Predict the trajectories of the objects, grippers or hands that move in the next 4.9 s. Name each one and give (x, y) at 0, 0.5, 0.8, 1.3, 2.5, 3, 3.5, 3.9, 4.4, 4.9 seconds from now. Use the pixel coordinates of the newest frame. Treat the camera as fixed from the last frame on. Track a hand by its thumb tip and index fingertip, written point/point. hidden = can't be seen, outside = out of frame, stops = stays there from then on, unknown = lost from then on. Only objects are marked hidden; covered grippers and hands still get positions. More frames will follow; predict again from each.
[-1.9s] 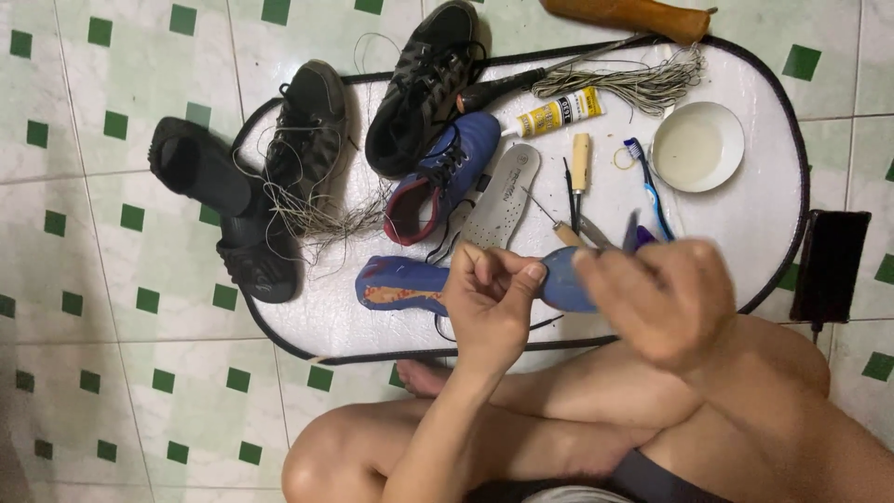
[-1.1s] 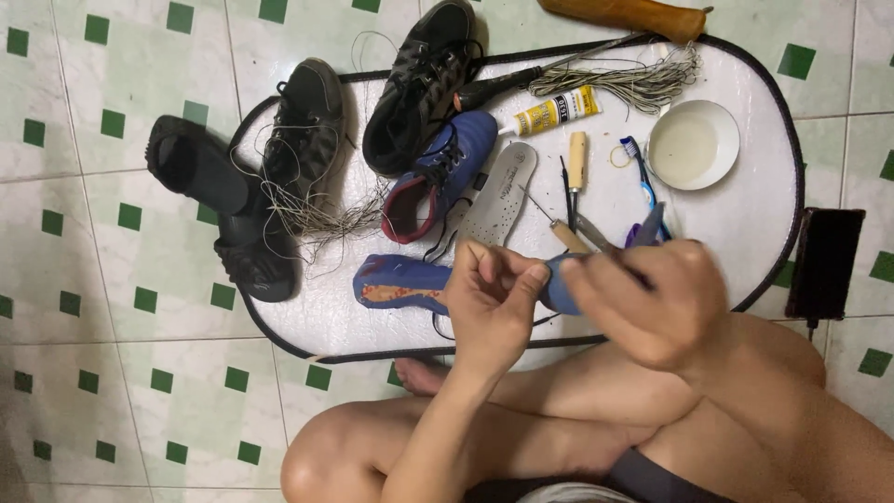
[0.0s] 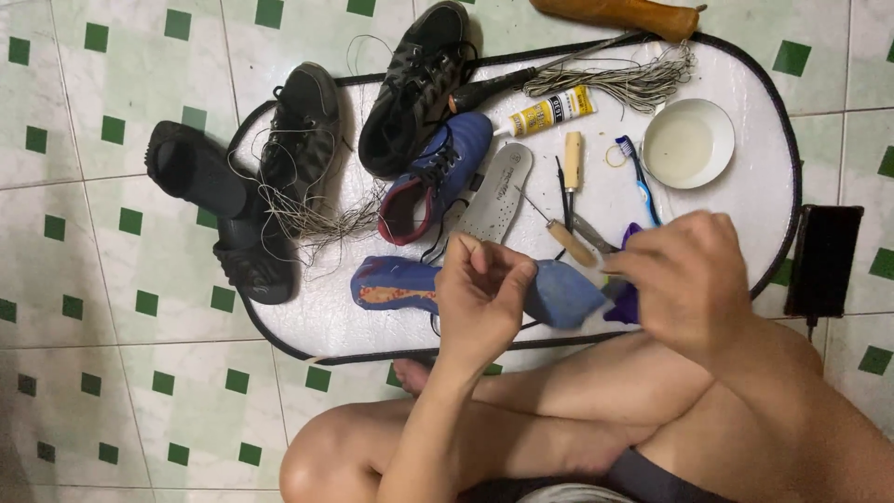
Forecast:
blue shoe sole: (567, 296) (553, 284) (562, 296) (554, 306) (552, 308) (553, 305) (555, 305) (554, 307) (554, 302) (547, 304)
piece of sandpaper: (615, 286) (590, 283) (592, 291) (583, 301) (578, 301) (578, 304) (582, 306) (580, 305) (583, 298) (613, 264)
left hand: (526, 266)/(485, 272) (547, 251)/(553, 275) (533, 268)/(558, 274) (521, 262)/(545, 266) (522, 261)/(545, 266) (524, 260)/(548, 266) (527, 259)/(551, 266) (523, 261)/(546, 264) (524, 257)/(547, 264) (519, 251)/(538, 260)
right hand: (649, 262)/(607, 264) (582, 283)/(575, 281) (564, 253)/(557, 259) (575, 263)/(556, 267) (582, 250)/(552, 258) (592, 258)/(561, 272) (592, 262)/(563, 272) (593, 264)/(561, 273) (604, 255)/(569, 262) (631, 238)/(605, 239)

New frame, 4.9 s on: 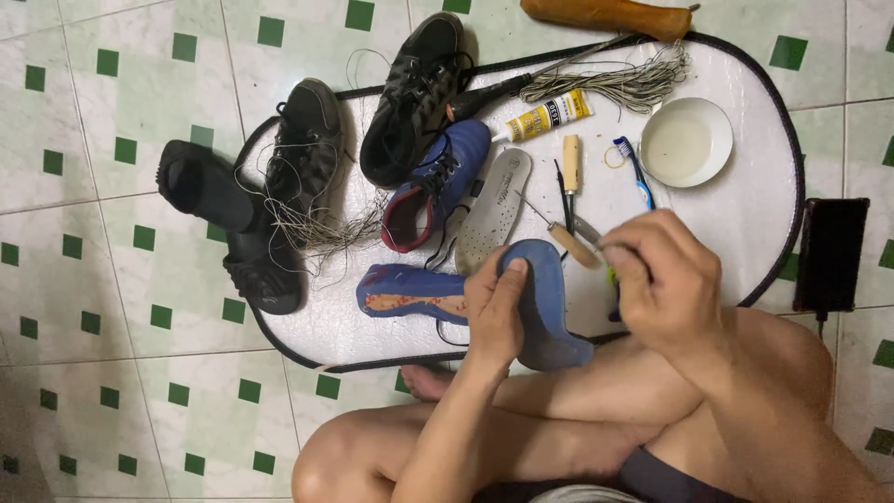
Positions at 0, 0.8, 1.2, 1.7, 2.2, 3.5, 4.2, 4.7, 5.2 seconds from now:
blue shoe sole: (545, 307) (552, 307) (557, 306) (546, 295) (540, 294) (552, 315) (547, 319) (552, 319) (556, 326)
piece of sandpaper: (608, 267) (584, 292) (591, 296) (606, 269) (568, 287) (582, 320) stops
left hand: (516, 256)/(535, 265) (524, 260)/(545, 268) (525, 264)/(543, 272) (512, 255)/(534, 267) (502, 258)/(529, 264) (526, 279)/(542, 267) (521, 287)/(546, 272) (528, 284)/(553, 269) (531, 288)/(556, 276)
right hand: (624, 241)/(599, 243) (568, 210)/(555, 237) (568, 213)/(574, 251) (570, 253)/(562, 244) (578, 256)/(568, 246) (576, 261)/(568, 261) (552, 263)/(544, 265) (565, 263)/(557, 265) (553, 271)/(545, 273)

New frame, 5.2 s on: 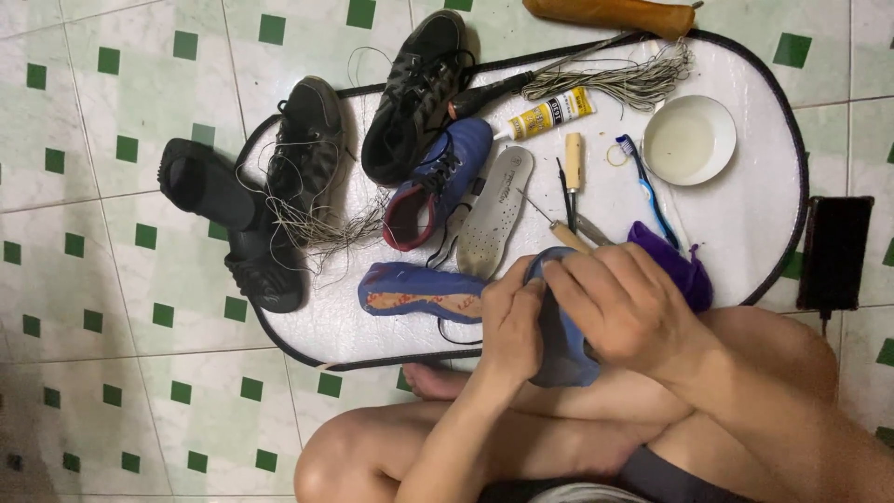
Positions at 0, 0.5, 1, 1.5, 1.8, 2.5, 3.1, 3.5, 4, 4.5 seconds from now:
blue shoe sole: (559, 324) (544, 306) (546, 307) (536, 300) (537, 303) (549, 317) (553, 333) (548, 338) stops
piece of sandpaper: (581, 315) (579, 308) (583, 312) (573, 312) (583, 302) (602, 283) (631, 276) (643, 260) (648, 245) hidden
left hand: (534, 286)/(559, 274) (514, 274)/(537, 257) (521, 270)/(546, 255) (509, 272)/(529, 251) (515, 269)/(538, 251) (574, 305)/(566, 257) (573, 297)/(571, 274) (577, 302)/(573, 279) (574, 300)/(571, 277) (566, 310)/(576, 273)
right hand: (557, 268)/(549, 270) (575, 245)/(560, 247) (574, 246)/(559, 248) (572, 264)/(562, 266) (557, 284)/(543, 283) (591, 275)/(592, 289) (600, 325)/(583, 307) (573, 295)/(575, 295) (592, 271)/(589, 272) (579, 301)/(568, 286)

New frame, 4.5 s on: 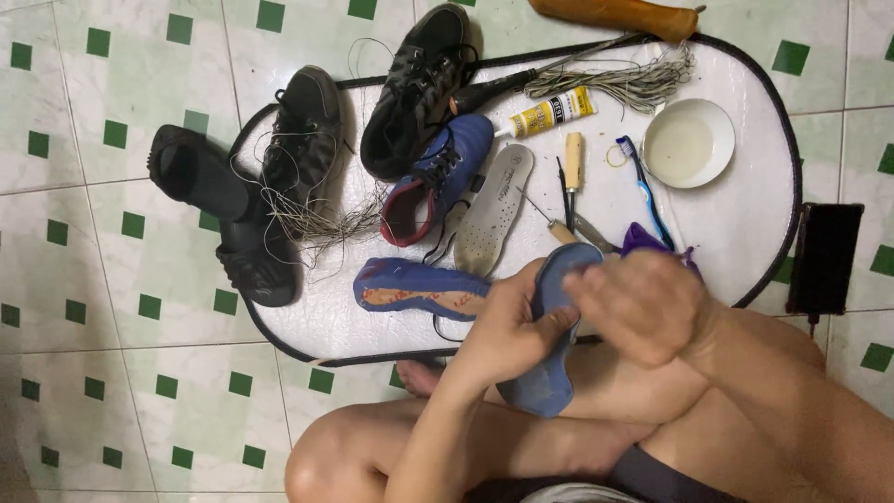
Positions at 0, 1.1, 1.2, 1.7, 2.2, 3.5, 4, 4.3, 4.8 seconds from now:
blue shoe sole: (553, 340) (545, 307) (543, 309) (547, 316) (556, 348) (545, 292) (551, 288) (553, 318) (550, 355)
piece of sandpaper: hidden (632, 293) (610, 272) (619, 239) (603, 249) (576, 255) (592, 262) (622, 247) (577, 301)
left hand: (569, 309)/(579, 272) (578, 282)/(569, 272) (583, 288)/(569, 269) (550, 319)/(578, 277) (579, 312)/(585, 280) (581, 264)/(574, 265) (576, 264)/(569, 265) (578, 288)/(565, 255) (575, 336)/(584, 295)
right hand: (584, 299)/(573, 285) (615, 255)/(596, 247) (609, 273)/(591, 252) (643, 223)/(606, 218) (617, 234)/(609, 241) (581, 277)/(580, 267) (572, 283)/(584, 274) (623, 261)/(598, 252) (583, 309)/(580, 306)

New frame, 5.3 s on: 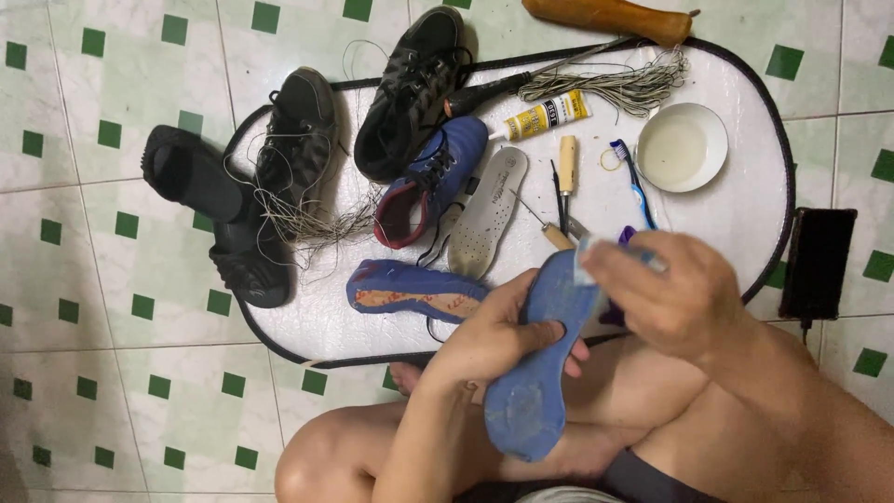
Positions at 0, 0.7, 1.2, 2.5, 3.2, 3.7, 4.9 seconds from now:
blue shoe sole: (541, 356) (536, 347) (534, 346) (531, 343) (517, 362) (522, 355) (518, 345)
piece of sandpaper: (603, 260) (602, 261) (603, 288) (576, 261) (602, 233) (554, 300) (595, 265)
left hand: (565, 328)/(577, 290) (546, 341)/(571, 300) (540, 333)/(568, 287) (543, 338)/(572, 272) (531, 341)/(578, 294) (541, 349)/(572, 284) (519, 337)/(561, 272)
right hand: (598, 268)/(593, 255) (588, 265)/(588, 257) (588, 308)/(584, 278) (564, 266)/(566, 264) (588, 233)/(595, 240) (548, 337)/(542, 317) (609, 262)/(583, 256)

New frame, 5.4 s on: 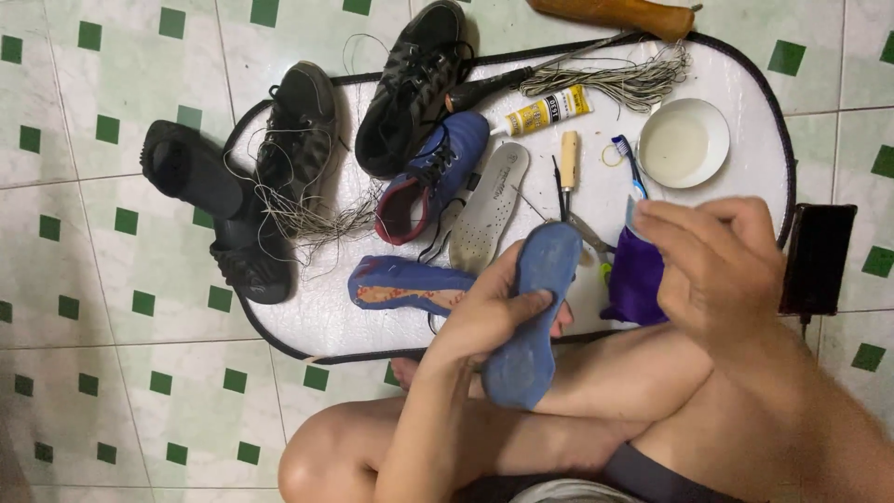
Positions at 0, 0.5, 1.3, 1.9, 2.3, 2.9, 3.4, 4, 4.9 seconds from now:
blue shoe sole: (534, 317) (559, 288) (555, 309) (529, 291) (532, 296) (540, 311) (550, 325) (480, 424) (520, 358)
piece of sandpaper: (634, 214) (588, 283) (591, 251) (553, 257) (551, 257) (554, 261) (571, 274) (506, 372) (555, 312)
left hand: (550, 303)/(564, 253) (540, 259)/(579, 238) (566, 262)/(569, 255) (531, 252)/(527, 251) (529, 254)/(525, 266) (530, 265)/(526, 272) (551, 273)/(544, 283) (484, 384)/(479, 366) (538, 309)/(523, 299)
right hand: (677, 230)/(634, 224) (574, 312)/(552, 293) (583, 292)/(581, 266) (816, 287)/(819, 267) (825, 297)/(826, 280) (833, 306)/(825, 280) (877, 315)/(866, 293) (831, 297)/(826, 275) (757, 309)/(773, 280)

